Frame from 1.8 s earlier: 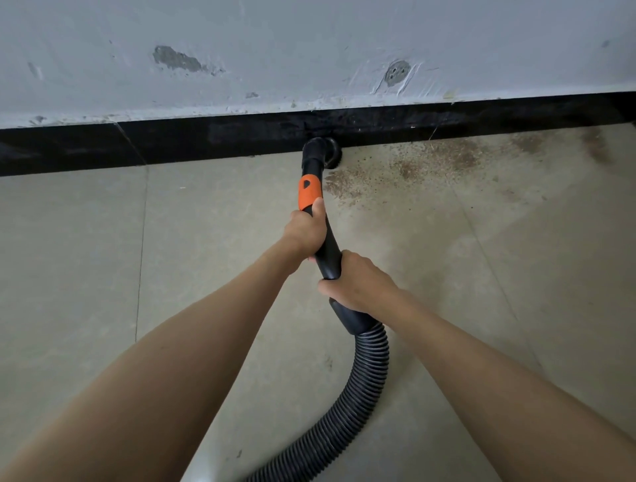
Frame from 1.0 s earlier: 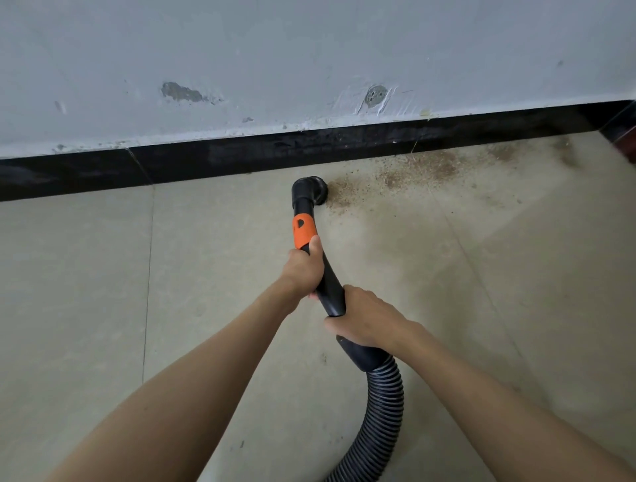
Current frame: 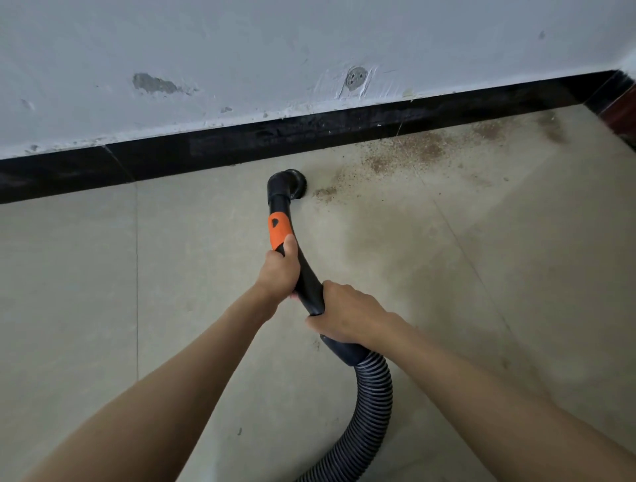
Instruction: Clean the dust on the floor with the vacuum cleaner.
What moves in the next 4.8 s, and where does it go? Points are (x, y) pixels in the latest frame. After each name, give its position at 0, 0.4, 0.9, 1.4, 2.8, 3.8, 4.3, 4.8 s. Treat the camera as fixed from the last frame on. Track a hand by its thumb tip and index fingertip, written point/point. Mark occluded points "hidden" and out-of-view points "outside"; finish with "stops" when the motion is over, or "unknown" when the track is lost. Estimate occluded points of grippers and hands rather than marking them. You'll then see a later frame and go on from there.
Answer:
black vacuum hose wand with orange collar and brush nozzle: (300, 268) (326, 276) (329, 270) (299, 269) (324, 246) (383, 270) (364, 253) hidden
left hand: (289, 234)/(294, 258) (320, 240)/(320, 262) (324, 233)/(322, 257) (296, 232)/(296, 254) (316, 209)/(317, 234) (378, 236)/(374, 259) (360, 215)/(363, 248) unknown
right hand: (309, 318)/(318, 305) (333, 330)/(345, 319) (322, 309)/(344, 312) (297, 299)/(313, 309) (320, 266)/(335, 276) (381, 297)/(396, 310) (345, 285)/(360, 290) unknown

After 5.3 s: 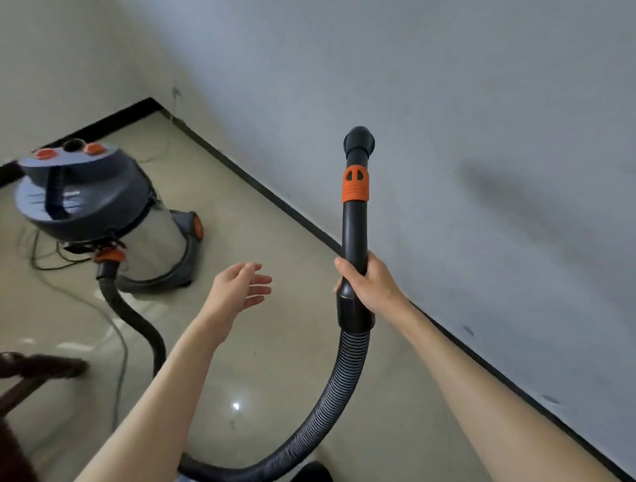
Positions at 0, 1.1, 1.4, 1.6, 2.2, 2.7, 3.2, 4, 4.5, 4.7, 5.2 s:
black vacuum hose wand with orange collar and brush nozzle: (355, 227) (59, 37) (89, 97) (108, 120) (158, 150) (239, 186) (323, 243) (399, 312) (425, 332) (442, 336) (460, 350)
grey canister vacuum cleaner with orange knobs: (107, 214) (107, 214) (95, 216) (96, 220) (134, 228) (186, 233) (240, 238) (312, 272) (354, 282) (363, 287) (358, 285)
left hand: (251, 267)/(263, 267) (6, 151)/(6, 157) (43, 177)/(16, 177) (48, 183)/(33, 181) (95, 189)/(80, 183) (156, 206)/(146, 194) (231, 226)/(221, 214) (320, 277)/(314, 262) (360, 289)/(360, 271) (371, 292)/(371, 275) (371, 292)/(363, 275)
right hand: (332, 260)/(341, 262) (53, 67)/(64, 69) (76, 114)/(88, 118) (99, 138)/(105, 139) (144, 165)/(148, 165) (223, 202)/(226, 202) (303, 252)/(304, 257) (375, 315)/(379, 320) (401, 337)/(405, 342) (415, 338)/(419, 343) (429, 352)/(434, 358)

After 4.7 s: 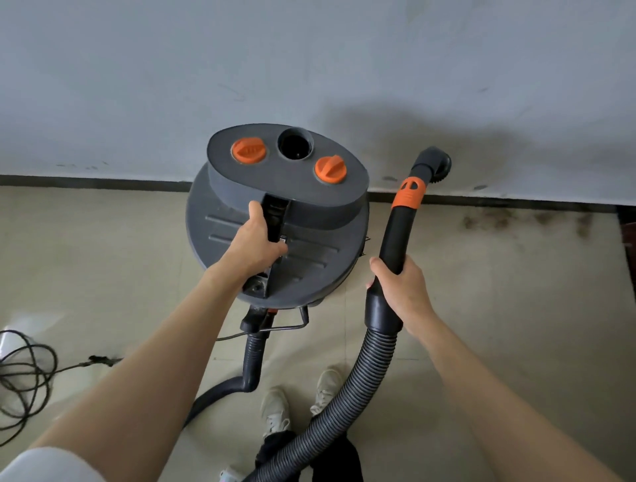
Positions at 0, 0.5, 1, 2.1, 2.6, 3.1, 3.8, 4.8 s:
black vacuum hose wand with orange collar and brush nozzle: (396, 237) (428, 244) outside outside (556, 242) (471, 262) (471, 261) (476, 272)
grey canister vacuum cleaner with orange knobs: (279, 219) (272, 219) (384, 245) stops
left hand: (284, 241)/(267, 220) (282, 241)/(259, 224) (581, 238)/(554, 218) outside (566, 226)/(547, 229) (470, 246)/(460, 249) (470, 246)/(459, 250) (476, 257)/(464, 260)
right hand: (369, 260)/(376, 262) (395, 271)/(404, 274) outside outside (556, 268)/(551, 267) (475, 276)/(475, 276) (477, 277)/(479, 276) (481, 288)/(481, 287)

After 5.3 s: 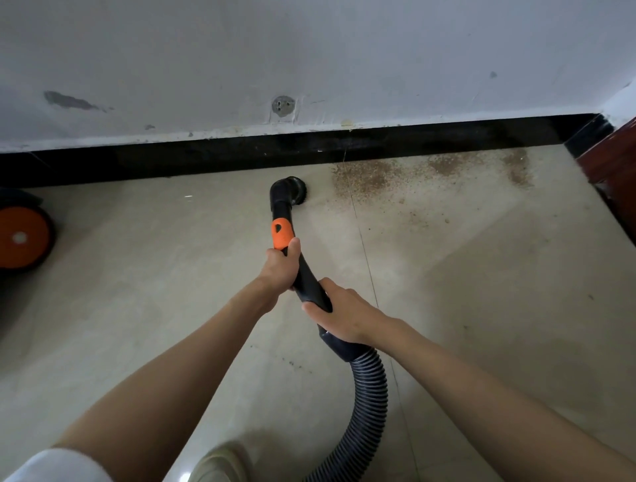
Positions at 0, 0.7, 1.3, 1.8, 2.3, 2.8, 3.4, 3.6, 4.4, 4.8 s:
black vacuum hose wand with orange collar and brush nozzle: (299, 270) (346, 279) (337, 255) (345, 239) (368, 228) (383, 232) (385, 257) (413, 251) (421, 274) (426, 276)
left hand: (295, 238)/(289, 254) (346, 244)/(338, 258) (331, 226)/(328, 243) (335, 214)/(338, 232) (361, 203)/(357, 221) (376, 205)/(368, 222) (369, 233)/(375, 250) (398, 225)/(403, 242) (413, 251)/(413, 263) (416, 244)/(419, 263)
right hand: (302, 302)/(312, 299) (341, 309)/(349, 309) (342, 284)/(345, 280) (353, 265)/(358, 264) (381, 250)/(388, 253) (390, 252)/(399, 261) (397, 282)/(407, 283) (422, 275)/(433, 279) (434, 303)/(446, 306) (437, 304)/(450, 308)

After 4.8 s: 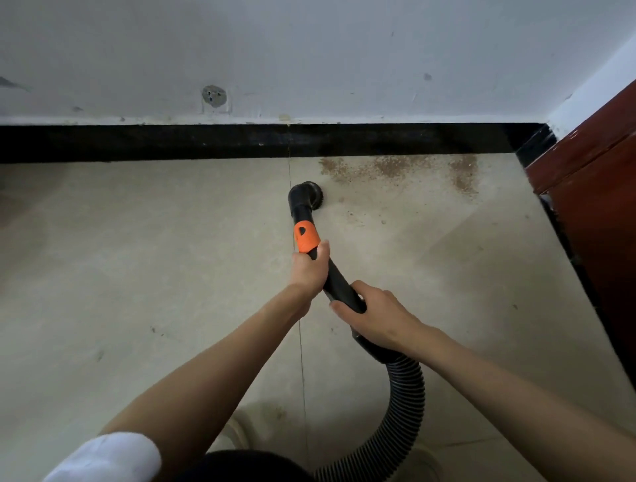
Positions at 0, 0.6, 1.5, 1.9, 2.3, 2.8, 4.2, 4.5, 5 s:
black vacuum hose wand with orange collar and brush nozzle: (328, 272) (320, 303) (364, 300) (374, 312) (372, 303) (372, 269) (329, 233) (332, 227) (360, 227)
left hand: (325, 241)/(325, 260) (314, 272)/(313, 292) (362, 267)/(356, 284) (372, 280)/(363, 291) (372, 270)/(364, 284) (373, 240)/(368, 255) (321, 205)/(321, 223) (323, 200)/(325, 215) (357, 199)/(355, 213)
right hand: (330, 301)/(346, 306) (328, 338)/(340, 339) (363, 330)/(378, 340) (378, 347)/(386, 353) (374, 335)/(382, 339) (375, 297)/(382, 301) (332, 255)/(346, 259) (336, 249)/(349, 252) (360, 249)/(371, 255)

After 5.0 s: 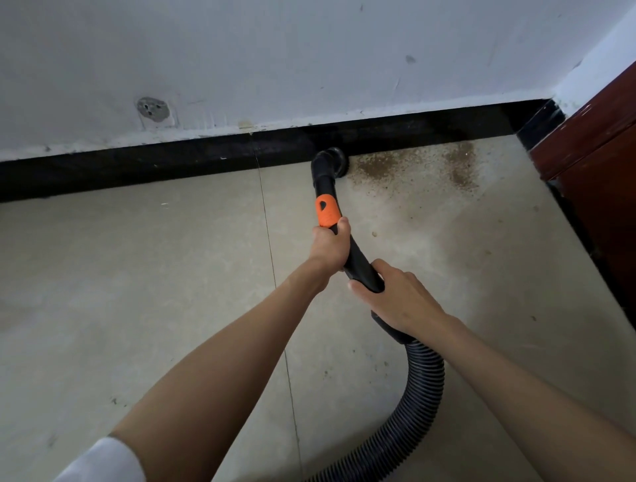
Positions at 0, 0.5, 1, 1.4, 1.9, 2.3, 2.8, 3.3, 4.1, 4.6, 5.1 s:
black vacuum hose wand with orange collar and brush nozzle: (348, 250) (294, 258) (296, 255) (357, 246) (381, 245) (353, 263) (394, 259) (353, 274) (359, 279) (406, 280) (365, 310)
left hand: (342, 215)/(341, 233) (280, 229)/(287, 245) (285, 225)/(287, 240) (350, 214)/(341, 230) (380, 211)/(366, 224) (346, 231)/(337, 246) (394, 225)/(379, 241) (343, 242)/(339, 256) (354, 245)/(345, 257) (411, 248)/(394, 261) (359, 277)/(351, 289)
right hand: (351, 279)/(364, 283) (301, 288)/(318, 284) (303, 286)/(322, 282) (362, 277)/(376, 280) (382, 272)/(396, 280) (359, 297)/(372, 298) (398, 290)/(413, 299) (358, 308)/(373, 309) (363, 316)/(377, 319) (404, 315)/(422, 327) (371, 352)/(388, 349)

